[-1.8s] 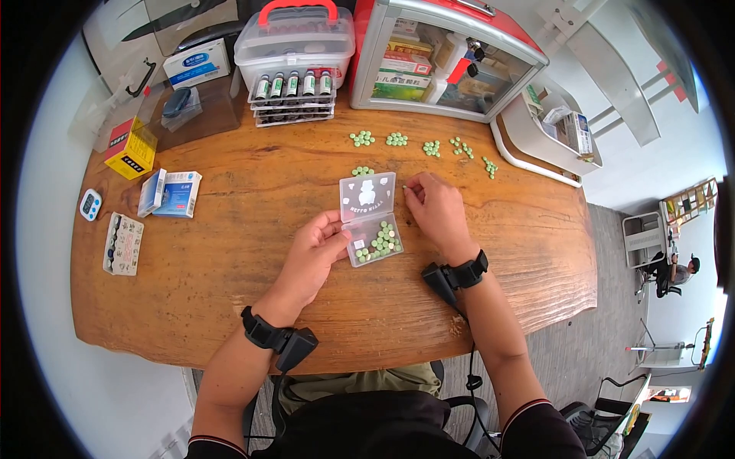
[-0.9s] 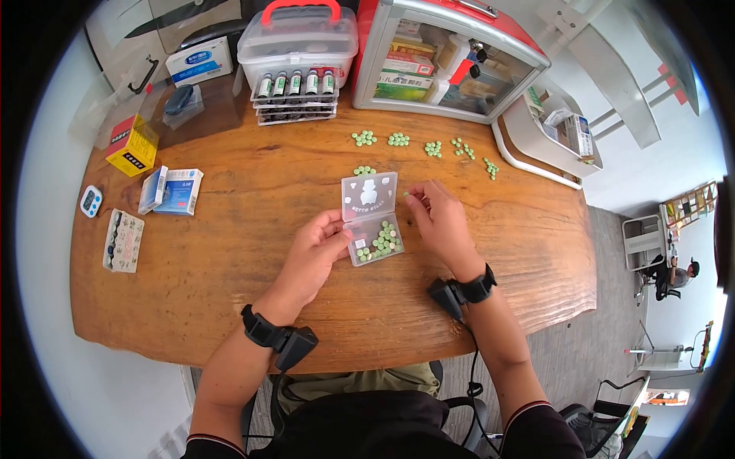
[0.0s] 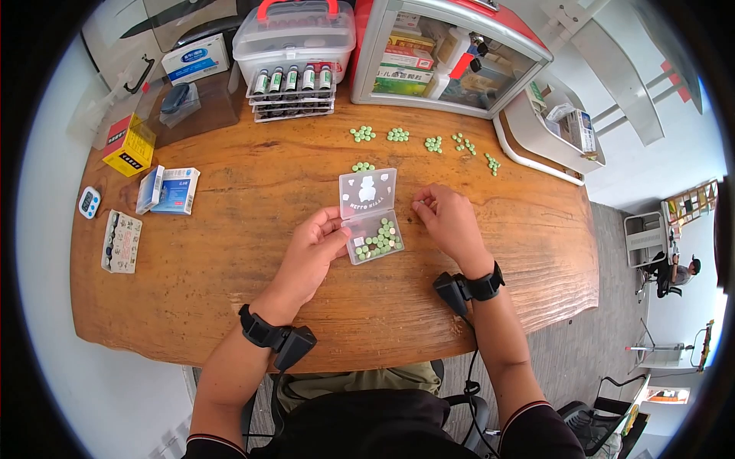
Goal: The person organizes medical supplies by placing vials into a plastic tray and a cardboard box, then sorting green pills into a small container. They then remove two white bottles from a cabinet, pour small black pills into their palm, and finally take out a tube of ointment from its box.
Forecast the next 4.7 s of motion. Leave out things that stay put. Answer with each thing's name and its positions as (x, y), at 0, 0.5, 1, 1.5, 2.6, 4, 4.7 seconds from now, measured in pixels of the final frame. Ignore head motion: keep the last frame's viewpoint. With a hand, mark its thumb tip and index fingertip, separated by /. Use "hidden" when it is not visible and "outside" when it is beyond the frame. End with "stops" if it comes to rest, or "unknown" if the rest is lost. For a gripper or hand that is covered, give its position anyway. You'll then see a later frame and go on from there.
clear plastic pill case with hinged lid: (370, 217) (370, 218) (357, 207) (432, 186) (435, 190) stops
left hand: (349, 226)/(355, 212) (349, 226)/(355, 212) (334, 218)/(340, 204) (356, 226)/(357, 215) (389, 189)/(383, 181) (373, 187)/(371, 181) (366, 191)/(363, 188)
right hand: (417, 207)/(419, 199) (393, 215)/(394, 201) (387, 195)/(383, 210) (450, 175)/(441, 193) (454, 179)/(448, 201) stops

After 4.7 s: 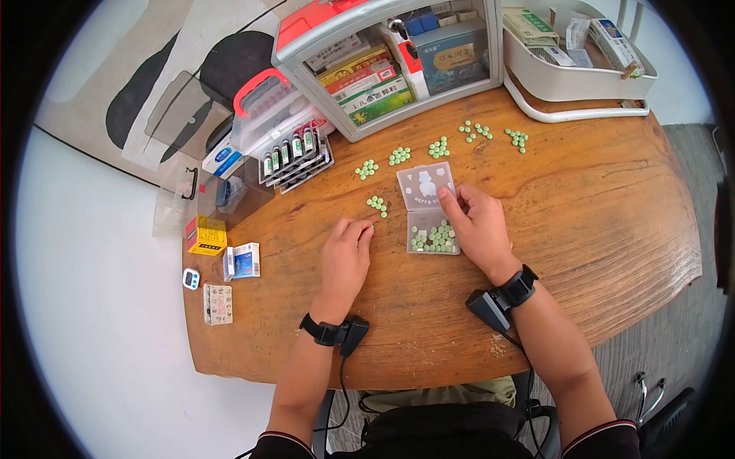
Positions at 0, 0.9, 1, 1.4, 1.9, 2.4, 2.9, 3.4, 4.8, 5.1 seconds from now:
left hand: (368, 229)/(368, 226) (372, 226)/(372, 219) (376, 225)/(376, 219) (381, 214)/(380, 207) (394, 216)/(394, 207) (394, 228)/(389, 224) (396, 226)/(394, 218) (373, 216)/(372, 205) (393, 213)/(388, 199) (370, 206)/(366, 190)

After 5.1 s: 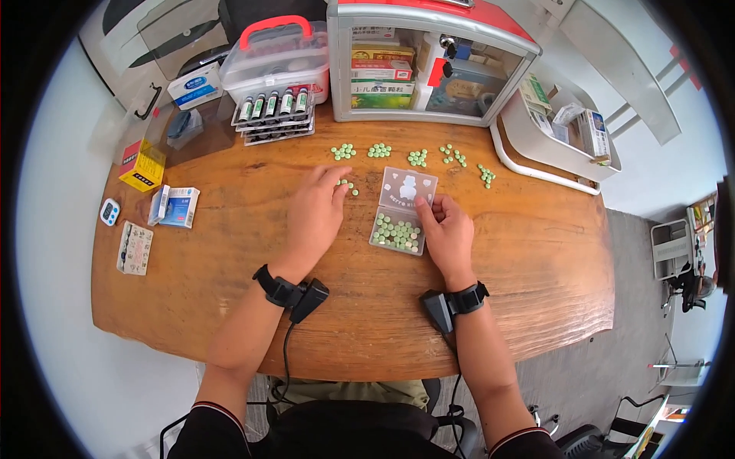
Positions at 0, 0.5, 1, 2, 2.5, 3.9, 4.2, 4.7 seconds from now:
bunch of green pills: (349, 186) (353, 188) (351, 193) (349, 204) hidden (384, 215) hidden hidden
left hand: (348, 188)/(349, 171) (355, 203)/(362, 192) (355, 205)/(357, 199) (350, 207)/(350, 203) (356, 198)/(360, 189) (370, 220)/(373, 211) (384, 217)/(385, 207) (358, 193)/(355, 182)

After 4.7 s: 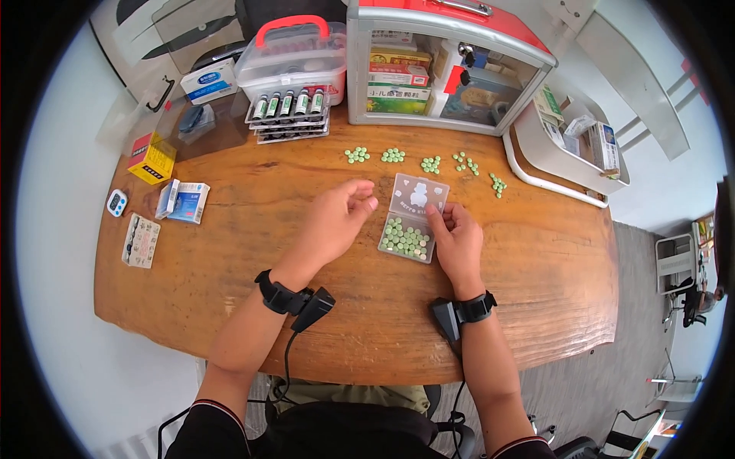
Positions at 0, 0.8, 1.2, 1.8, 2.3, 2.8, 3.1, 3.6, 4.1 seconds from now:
clear plastic pill case with hinged lid: (412, 217) (399, 223) stops
left hand: (372, 198)/(369, 186) (375, 210)/(392, 217) stops
right hand: (430, 207)/(434, 214) (501, 192)/(508, 199) (496, 194)/(505, 197) (450, 199)/(452, 206) (499, 189)/(510, 182) (498, 190)/(504, 188) (500, 195)/(505, 197) (498, 196)/(502, 195) (490, 192)/(492, 192)

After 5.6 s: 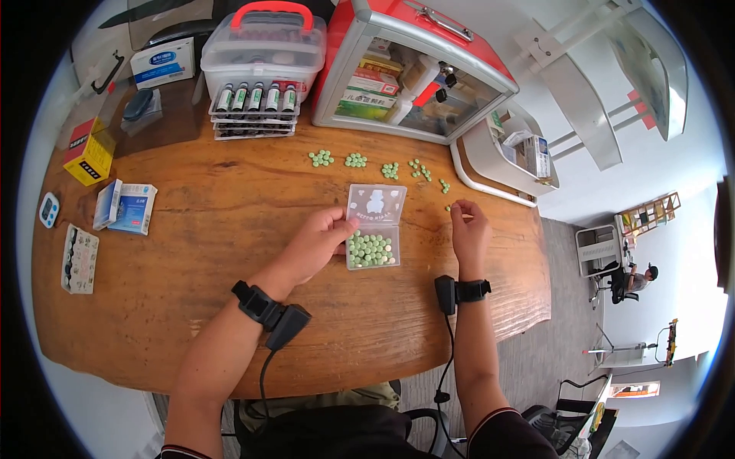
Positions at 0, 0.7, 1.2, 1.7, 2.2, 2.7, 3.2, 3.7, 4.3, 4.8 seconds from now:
right hand: (454, 205)/(456, 206) (416, 225)/(417, 222) (406, 235)/(405, 229) (419, 208)/(422, 204) (440, 181)/(450, 176) (440, 184)/(446, 188) (439, 199)/(445, 201) (443, 207)/(446, 208) stops

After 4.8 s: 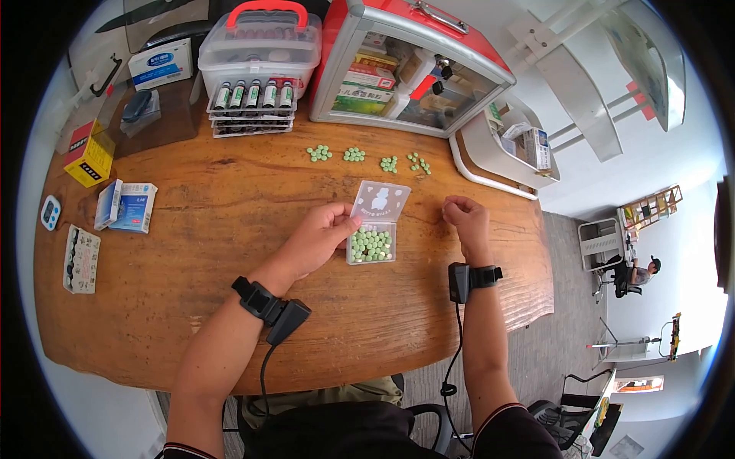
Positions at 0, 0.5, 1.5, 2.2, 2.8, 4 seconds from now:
bunch of green pills: hidden (424, 211) hidden (438, 219) stops
right hand: (446, 203)/(445, 200) (431, 195)/(422, 193) (435, 206)/(422, 197) (436, 205)/(426, 202) stops

